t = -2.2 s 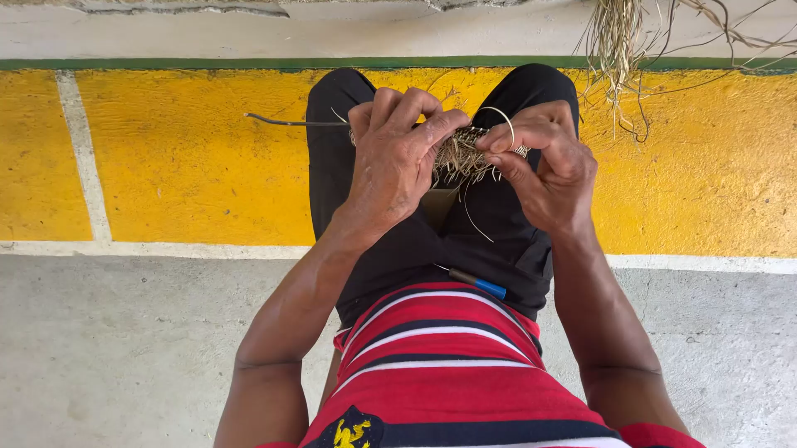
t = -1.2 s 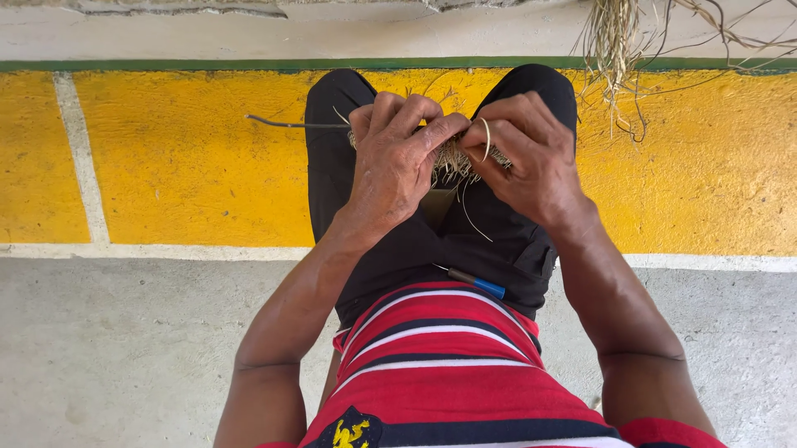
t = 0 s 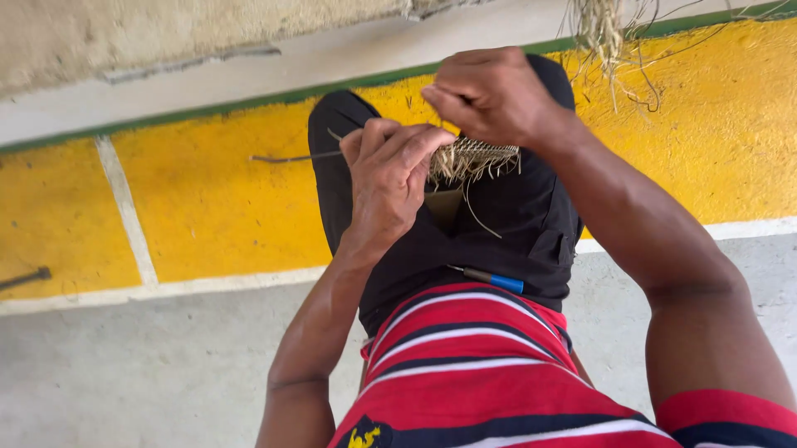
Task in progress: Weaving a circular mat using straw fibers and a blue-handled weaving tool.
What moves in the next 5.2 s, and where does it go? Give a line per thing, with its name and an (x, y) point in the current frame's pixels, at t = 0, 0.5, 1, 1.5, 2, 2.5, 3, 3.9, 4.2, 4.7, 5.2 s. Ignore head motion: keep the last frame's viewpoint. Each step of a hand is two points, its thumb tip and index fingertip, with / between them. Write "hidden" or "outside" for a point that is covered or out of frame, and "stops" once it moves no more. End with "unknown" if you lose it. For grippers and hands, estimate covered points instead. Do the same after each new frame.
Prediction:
thin straw strand: (442, 124) (433, 108) (465, 147) (467, 119) (461, 122) (451, 171) (440, 135) (464, 153) (465, 131) (456, 141) (453, 173)
left hand: (434, 152)/(447, 135) (429, 139)/(438, 127) (421, 151)/(440, 124) (428, 145)/(440, 121) (428, 146)/(439, 120) (428, 164)/(444, 146) (435, 152)/(432, 144) (429, 162)/(443, 134) (428, 158)/(440, 133) (427, 156)/(438, 130) (428, 175)/(441, 158)
right hand: (430, 90)/(466, 101) (396, 13)/(430, 41) (470, 181)/(465, 164) (463, 151)/(464, 139) (452, 153)/(454, 142) (446, 138)/(428, 127) (432, 125)/(428, 120) (475, 185)/(470, 167) (461, 159)/(466, 144) (452, 156)/(453, 150) (449, 145)/(439, 141)

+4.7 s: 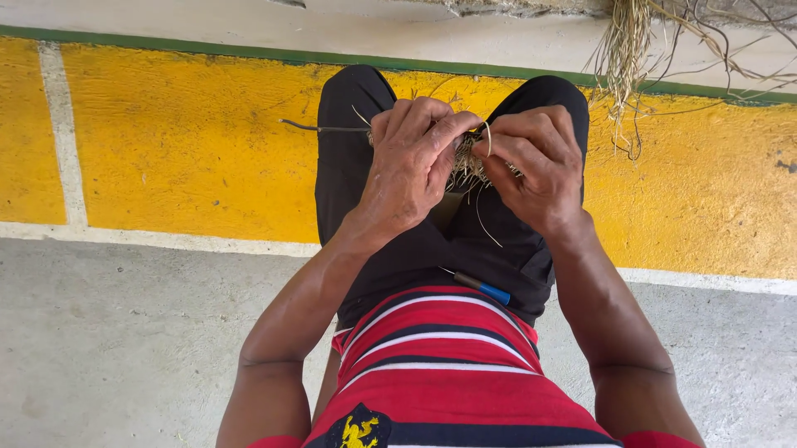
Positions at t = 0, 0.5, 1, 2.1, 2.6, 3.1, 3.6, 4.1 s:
round woven straw mat: (462, 159) (475, 167) (478, 165) (449, 203) (466, 191) (481, 185) (475, 185) (480, 175)
thin straw strand: (488, 134) (471, 167) (465, 128) (523, 192) (522, 177) (513, 126) (508, 171) (520, 148)
left hand: (453, 143)/(477, 119) (451, 162)/(473, 148) (459, 153)/(466, 145) (440, 243)/(438, 216) (479, 248)/(490, 214) (481, 195)/(486, 172) (475, 187)/(486, 157) (469, 169)/(498, 139)
right hand: (478, 149)/(486, 143) (474, 138)/(465, 132) (457, 93)/(481, 100) (500, 245)/(498, 227) (502, 234)/(500, 214) (530, 186)/(524, 164) (527, 182)/(517, 177) (507, 170)/(521, 163)

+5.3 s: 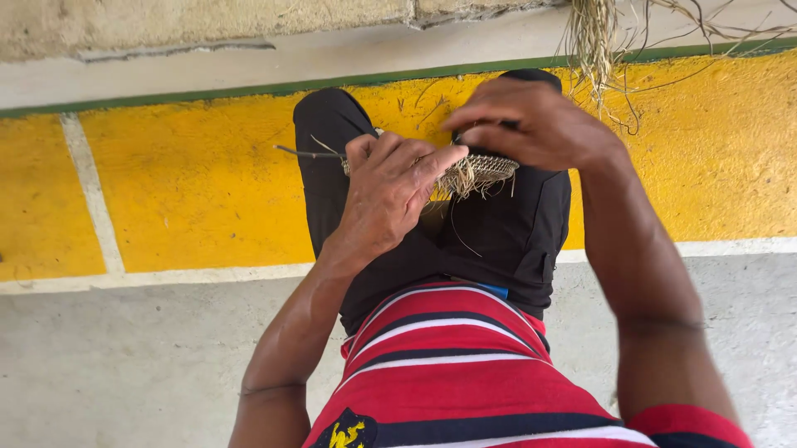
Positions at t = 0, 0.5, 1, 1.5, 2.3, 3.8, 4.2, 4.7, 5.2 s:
thin straw strand: (462, 174) (450, 117) (456, 135) (459, 155) (459, 148) (455, 171) (454, 156) (450, 138) (444, 165)
left hand: (438, 177)/(462, 148) (436, 166)/(445, 131) (441, 162)/(445, 153) (443, 160)/(456, 143) (440, 165)/(461, 142) (423, 170)/(436, 156) (425, 164)/(450, 142) (423, 165)/(454, 142) (434, 183)/(459, 168)
right hand: (470, 145)/(458, 133) (467, 55)/(456, 52) (453, 114)/(465, 136) (481, 176)/(466, 165) (460, 164)/(479, 157) (469, 162)/(454, 160) (459, 169)/(470, 156) (453, 167)/(462, 157) (453, 165)/(444, 151)

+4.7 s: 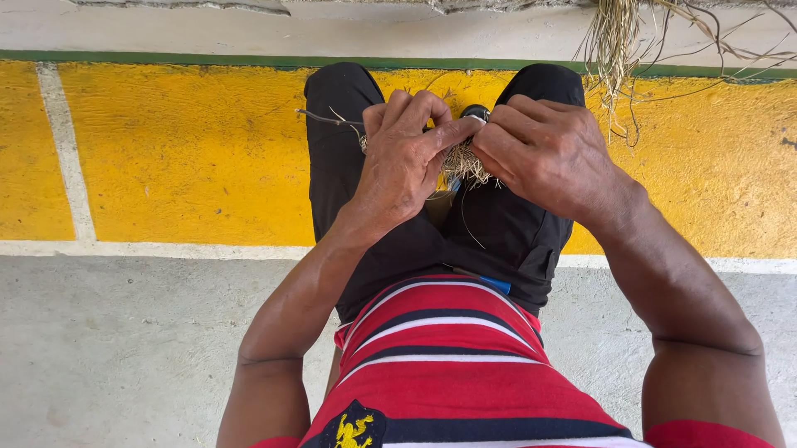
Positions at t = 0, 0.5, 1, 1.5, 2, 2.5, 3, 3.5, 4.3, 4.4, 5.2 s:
round woven straw mat: (453, 162) (473, 172) (469, 162) (456, 164) (456, 166) (457, 193) (459, 190) (439, 184) (451, 184) (448, 183) (479, 178)
thin straw strand: (478, 122) (466, 150) (459, 134) (466, 161) (472, 189) (491, 189) hidden hidden (502, 184) (482, 182) (487, 164)
left hand: (444, 149)/(480, 127) (454, 167)/(485, 153) (459, 148)/(458, 140) (444, 205)/(447, 194) (445, 218)/(439, 179) (447, 233)/(442, 206) (426, 229)/(431, 208) (413, 206)/(419, 189) (428, 207)/(419, 185) (446, 217)/(445, 194) (486, 174)/(488, 159)
right hand: (477, 152)/(489, 141) (476, 150)/(467, 136) (466, 129)/(478, 126) (538, 104)/(546, 121) (486, 224)/(482, 207) (509, 230)/(500, 202) (495, 235)/(482, 214) (500, 222)/(483, 201) (507, 219)/(509, 194) (497, 216)/(496, 198) (493, 150)/(496, 160)

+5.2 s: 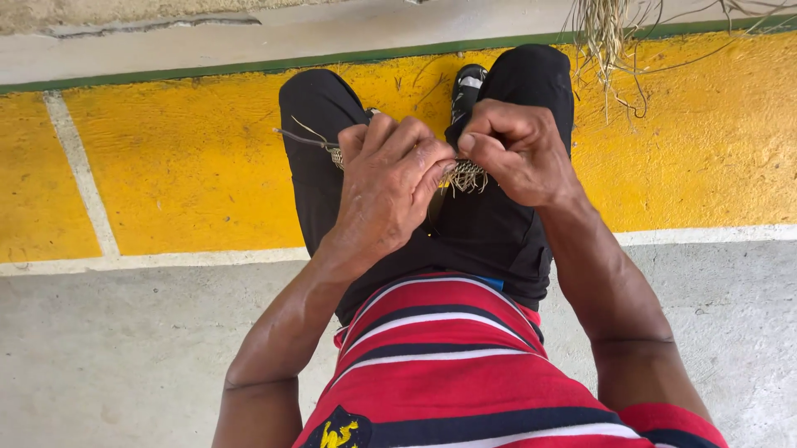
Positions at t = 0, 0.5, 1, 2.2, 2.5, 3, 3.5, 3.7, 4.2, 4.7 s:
round woven straw mat: (446, 173) (435, 168) (435, 167) (435, 168) (421, 164) (449, 163) (448, 171) (433, 173) (434, 164) (424, 159)
left hand: (453, 168)/(453, 153) (439, 160)/(459, 138) (442, 157)/(467, 136) (434, 142)/(446, 128) (428, 147)/(447, 127) (444, 161)/(440, 148) (444, 165)/(440, 151) (439, 159)/(431, 146) (411, 160)/(448, 136) (420, 150)/(432, 126)
right hand: (463, 141)/(468, 150) (464, 172)/(466, 151) (474, 159)/(474, 150) (458, 159)/(453, 142) (456, 167)/(452, 155) (454, 154)/(455, 142) (452, 158)/(451, 151) (444, 162)/(462, 153) (451, 157)/(447, 140) (447, 145)/(439, 129)

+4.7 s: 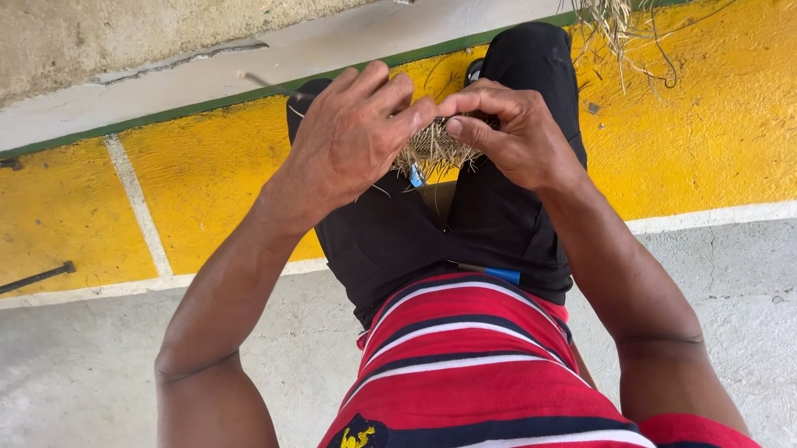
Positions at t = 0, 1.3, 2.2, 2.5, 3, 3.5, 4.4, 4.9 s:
round woven straw mat: (426, 142) hidden (434, 136) (434, 136) (431, 132) (431, 133) (396, 110) (394, 109)
blue-handled weaving tool: (488, 271) (487, 259) (480, 175) (478, 171) (459, 155) (461, 173) (438, 142) (435, 139)
right hand: (449, 126)/(440, 111) (497, 263)/(486, 252) (474, 182)/(474, 141) (471, 186)/(469, 143) (469, 181)/(465, 131) (500, 161)/(492, 114) outside outside

